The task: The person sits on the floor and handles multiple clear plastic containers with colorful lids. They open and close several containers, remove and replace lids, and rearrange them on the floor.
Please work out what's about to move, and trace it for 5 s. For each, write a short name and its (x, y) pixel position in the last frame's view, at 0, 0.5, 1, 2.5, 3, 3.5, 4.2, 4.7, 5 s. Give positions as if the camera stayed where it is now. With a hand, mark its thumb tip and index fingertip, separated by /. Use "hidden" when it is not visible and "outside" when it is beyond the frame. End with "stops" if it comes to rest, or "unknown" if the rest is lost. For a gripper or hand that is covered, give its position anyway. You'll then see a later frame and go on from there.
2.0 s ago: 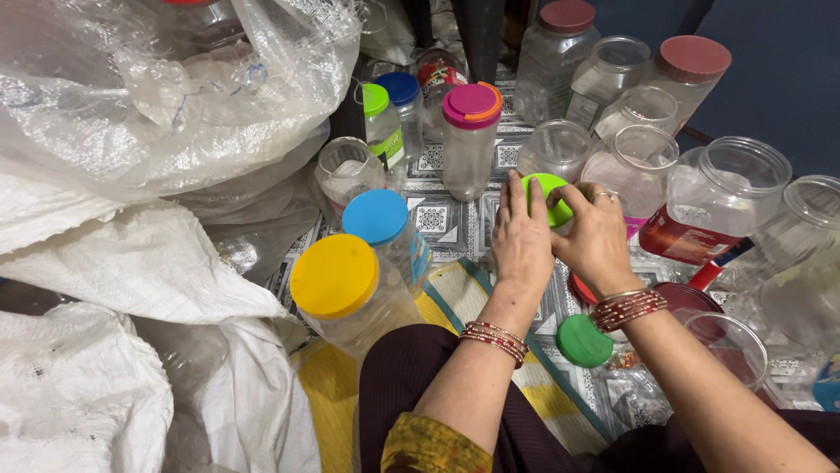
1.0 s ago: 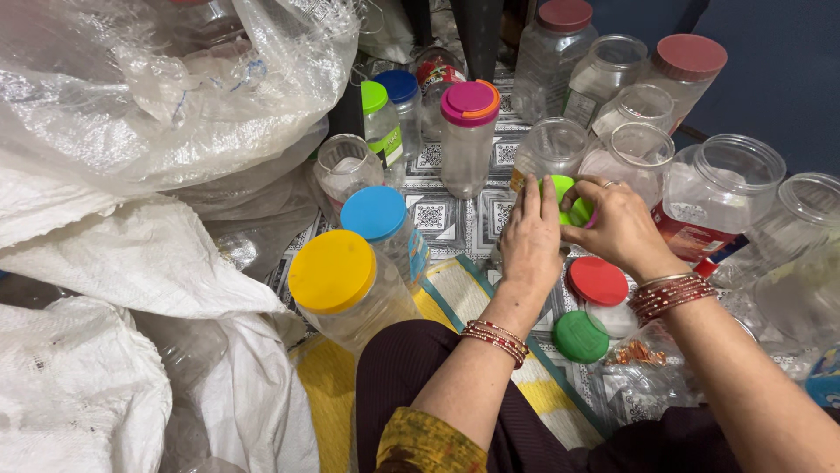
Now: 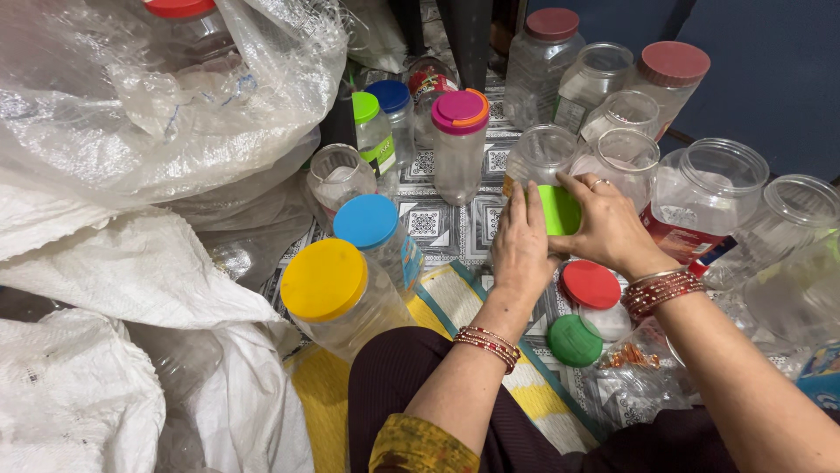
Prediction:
lime green lid: (554, 210) (554, 212) (553, 212) hidden hidden hidden hidden hidden (557, 280)
clear jar with black and green label: (529, 243) (528, 243) (527, 244) (499, 252) (499, 258) (496, 253) (496, 255) (491, 254) (488, 257)
left hand: (555, 257)/(530, 183) (553, 253)/(533, 185) (550, 250)/(533, 187) (545, 264)/(554, 230) (541, 278)/(553, 242) (547, 273)/(558, 239) (547, 264)/(557, 234) (543, 266)/(551, 237) (544, 265)/(549, 239)
right hand: (548, 240)/(561, 174) (550, 245)/(556, 184) (552, 245)/(551, 181) (575, 279)/(572, 235) (562, 288)/(565, 250) (556, 299)/(565, 244) (562, 289)/(566, 238) (551, 295)/(562, 237) (551, 298)/(558, 245)

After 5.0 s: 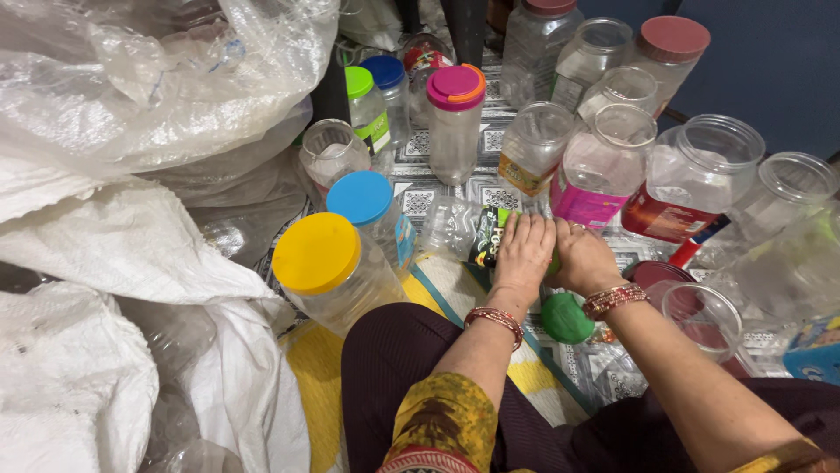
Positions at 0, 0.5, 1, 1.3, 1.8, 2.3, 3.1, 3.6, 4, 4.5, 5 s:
lime green lid: (554, 258) hidden hidden hidden hidden hidden (566, 188) (565, 189) (555, 187) (546, 192) (545, 190)
clear jar with black and green label: (486, 235) (484, 244) (484, 248) (485, 247) (488, 245) (491, 235) (521, 223) (532, 223) (528, 220) stops
left hand: (541, 243)/(547, 217) (534, 244)/(538, 222) (534, 252)/(538, 222) (533, 248)/(538, 215) (535, 251)/(543, 215) (539, 257)/(538, 192) (564, 238)/(534, 173) (560, 238)/(524, 168) (555, 229)/(521, 167) (549, 229)/(517, 167) (535, 222)/(513, 158)
right hand: (547, 276)/(556, 223) (556, 251)/(551, 218) (560, 269)/(553, 227) (561, 259)/(556, 221) (563, 258)/(560, 222) (565, 244)/(556, 200) (556, 228)/(530, 184) (551, 230)/(525, 183) (555, 226)/(525, 184) (537, 223)/(525, 190) (532, 218)/(531, 181)

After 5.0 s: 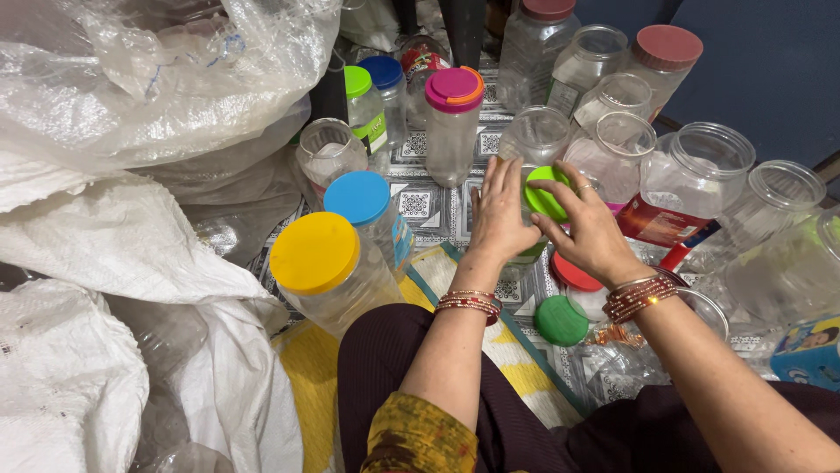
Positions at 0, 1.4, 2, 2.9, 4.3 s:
lime green lid: (549, 193) (608, 222) (613, 248) hidden hidden
clear jar with black and green label: (525, 222) (525, 222) (525, 222) (525, 222) (545, 219)
left hand: (536, 225)/(516, 161) (577, 244)/(593, 196) (585, 260)/(606, 206) (578, 245)/(591, 191) (560, 228)/(550, 176)
right hand: (535, 221)/(535, 185) (595, 240)/(614, 219) (580, 274)/(598, 234) (580, 270)/(602, 213) (569, 251)/(567, 213)

